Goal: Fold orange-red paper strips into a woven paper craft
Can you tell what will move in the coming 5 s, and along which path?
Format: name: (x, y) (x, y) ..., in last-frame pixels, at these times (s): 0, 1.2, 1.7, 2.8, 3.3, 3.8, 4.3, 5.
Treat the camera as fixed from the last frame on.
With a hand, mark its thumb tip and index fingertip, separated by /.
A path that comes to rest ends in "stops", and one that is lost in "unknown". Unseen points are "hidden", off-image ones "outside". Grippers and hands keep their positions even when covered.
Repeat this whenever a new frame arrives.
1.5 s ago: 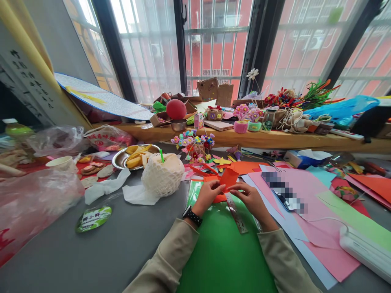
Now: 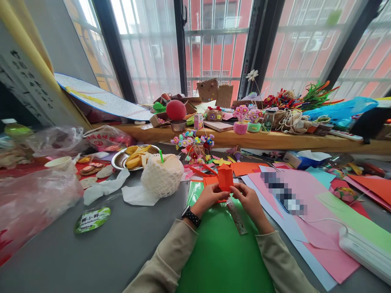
left hand: (231, 194)/(231, 188) (227, 189)/(228, 190) (229, 191)/(229, 190) (228, 189)/(228, 189) (226, 186)/(225, 189) (226, 187)/(225, 191) (225, 186)/(223, 190) (228, 191)/(226, 193)

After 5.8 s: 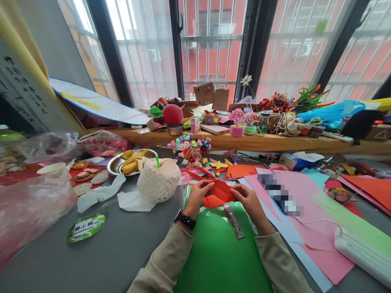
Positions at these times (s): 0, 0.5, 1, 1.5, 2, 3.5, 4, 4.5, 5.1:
left hand: (215, 183)/(214, 183) (217, 185)/(215, 182) (220, 189)/(219, 184) (220, 189)/(221, 186) (220, 187)/(221, 187) (221, 189)/(221, 190) (223, 192)/(223, 194) (222, 191)/(222, 194) (220, 189)/(221, 191)
right hand: (232, 190)/(231, 191) (235, 189)/(233, 188) (236, 189)/(233, 184) (237, 191)/(233, 186) (235, 192)/(230, 189) (231, 190)/(228, 191) (228, 194)/(226, 198) (228, 193)/(228, 199) (232, 190)/(231, 197)

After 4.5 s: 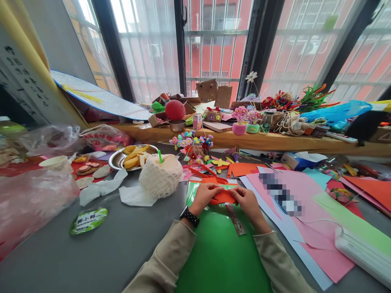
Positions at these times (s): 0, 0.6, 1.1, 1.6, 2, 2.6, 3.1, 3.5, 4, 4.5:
orange-red folded paper strip: (225, 193) (227, 193) (226, 193) (226, 191) (225, 184) (220, 185) (225, 185) (227, 186) stops
left hand: (224, 188)/(224, 191) (222, 186)/(222, 189) (226, 189)/(226, 190) (222, 185)/(225, 188) (221, 185)/(220, 186) (226, 189)/(224, 187) (222, 184)/(221, 181) (222, 185)/(223, 181) (223, 184)/(223, 185) (224, 186)/(224, 186)
right hand: (230, 190)/(230, 196) (234, 187)/(232, 194) (230, 190)/(228, 192) (234, 187)/(233, 192) (234, 186)/(230, 183) (232, 187)/(230, 189) (235, 186)/(234, 188) (237, 187)/(233, 183) (236, 189)/(231, 185) (233, 188)/(229, 188)

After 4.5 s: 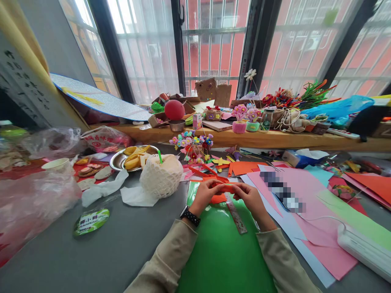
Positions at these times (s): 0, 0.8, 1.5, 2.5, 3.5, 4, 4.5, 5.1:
orange-red folded paper strip: (226, 187) (226, 189) (226, 189) (225, 191) (224, 197) (229, 196) (229, 189) (226, 189)
left hand: (224, 185)/(224, 185) (226, 187)/(225, 188) (224, 185)/(225, 188) (225, 186)/(224, 189) (226, 187)/(227, 190) (233, 197)/(229, 201) (228, 191)/(229, 190) (225, 184)/(225, 190)
right hand: (233, 187)/(230, 187) (232, 188)/(230, 189) (231, 186)/(230, 190) (231, 189)/(230, 190) (231, 188)/(229, 196) (234, 186)/(233, 191) (235, 188)/(231, 185) (233, 189)/(231, 188)

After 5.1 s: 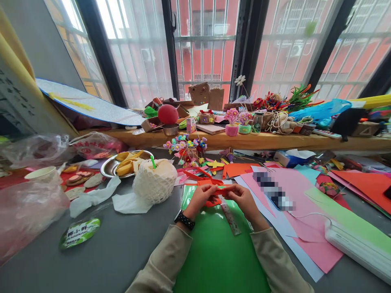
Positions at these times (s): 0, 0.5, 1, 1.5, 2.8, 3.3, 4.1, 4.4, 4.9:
left hand: (219, 187)/(220, 193) (221, 192)/(221, 193) (220, 192)/(220, 194) (221, 193)/(221, 196) (217, 189)/(217, 190) (215, 187)/(214, 189) (218, 194)/(218, 193) (217, 193)/(216, 194) (213, 193)/(215, 194)

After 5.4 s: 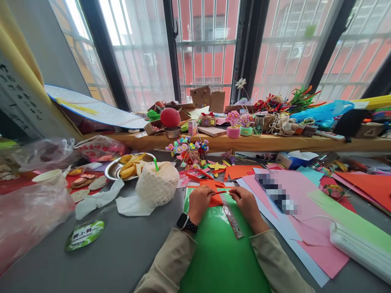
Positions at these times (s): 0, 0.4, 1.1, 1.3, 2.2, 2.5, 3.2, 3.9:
orange-red folded paper strip: (221, 192) (221, 193) (221, 192) (221, 188) (226, 185) stops
flat orange-red paper piece: (216, 200) (216, 200) (216, 200) (216, 200) (213, 192) (213, 193) (219, 202) (219, 200)
left hand: (215, 193)/(215, 193) (215, 194)/(217, 194) (214, 192)/(215, 192) (208, 189)/(209, 188) (220, 200)/(210, 180) (216, 199)/(212, 181) (212, 191)/(214, 182) (129, 170)/(125, 167)
right hand: (231, 193)/(229, 193) (230, 194)/(227, 196) (229, 194)/(229, 197) (233, 191)/(233, 193) (222, 201)/(224, 195) (220, 203)/(219, 197) (218, 207)/(217, 198) (220, 203)/(217, 198)

